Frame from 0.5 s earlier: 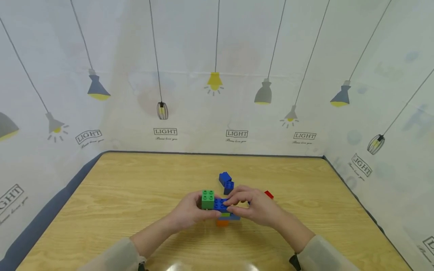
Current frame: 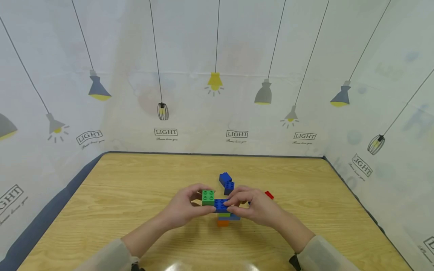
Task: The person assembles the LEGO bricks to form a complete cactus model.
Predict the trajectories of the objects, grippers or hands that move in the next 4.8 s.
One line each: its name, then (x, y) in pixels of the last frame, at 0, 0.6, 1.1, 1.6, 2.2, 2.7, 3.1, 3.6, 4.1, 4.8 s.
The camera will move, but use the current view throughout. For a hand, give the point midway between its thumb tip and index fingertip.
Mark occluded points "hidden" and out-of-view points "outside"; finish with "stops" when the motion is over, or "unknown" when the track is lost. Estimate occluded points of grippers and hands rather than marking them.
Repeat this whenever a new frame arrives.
blue square LEGO brick: hidden hidden hidden hidden (254, 201) (254, 201) (254, 201) (254, 201) (255, 202) (253, 187)
right hand: (227, 206) (226, 203) (225, 201) (226, 201) (230, 196) (251, 188) (255, 189) (256, 195) (256, 198) (249, 183)

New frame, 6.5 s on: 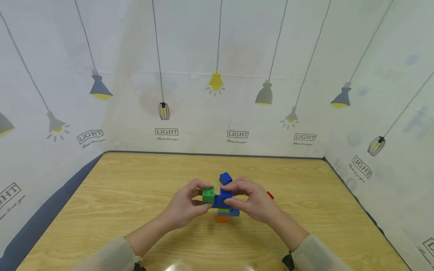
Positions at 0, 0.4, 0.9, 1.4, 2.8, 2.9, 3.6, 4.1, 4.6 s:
red flat LEGO brick: (271, 196) (271, 196) hidden hidden (267, 197) (267, 197) (267, 195) (252, 196) (240, 204)
left hand: (213, 194) (213, 194) (213, 194) (219, 188) (223, 189) stops
right hand: (224, 193) (225, 189) (230, 190) (228, 189) (265, 193) (265, 195) (262, 194) (249, 192) (238, 197)

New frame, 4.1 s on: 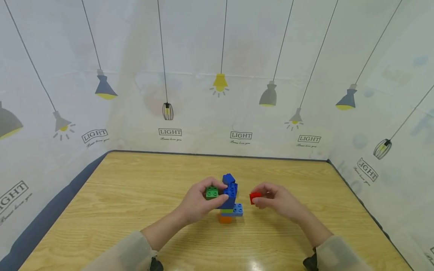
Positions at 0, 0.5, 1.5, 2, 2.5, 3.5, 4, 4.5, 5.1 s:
red flat LEGO brick: (255, 198) (243, 206) stops
blue square LEGO brick: (235, 187) (235, 187) (235, 187) (235, 187) (235, 187) (235, 187) (235, 187) (234, 186) (244, 188)
right hand: (252, 194) (241, 199) (238, 201) (238, 201) (237, 200) (244, 189) (235, 182) (233, 185) (244, 183)

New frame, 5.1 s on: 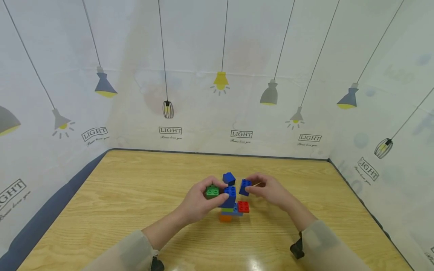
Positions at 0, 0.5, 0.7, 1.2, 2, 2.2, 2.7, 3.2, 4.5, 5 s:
blue square LEGO brick: (245, 187) (247, 185) (246, 184) (234, 186) stops
right hand: (244, 182) (247, 179) (246, 177) (235, 181) (232, 185) (232, 185) (233, 185) (239, 180) (245, 170) (232, 175)

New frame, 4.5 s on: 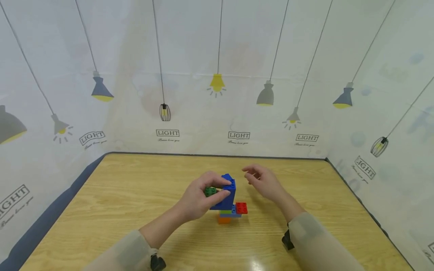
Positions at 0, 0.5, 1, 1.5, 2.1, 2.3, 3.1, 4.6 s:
blue square LEGO brick: (227, 176) (227, 176) (229, 177) (244, 185) (257, 189) (257, 192) (250, 199) (244, 203)
right hand: (243, 171) (229, 177) (227, 177) (240, 181) (253, 188) (253, 189) (250, 194) (243, 193)

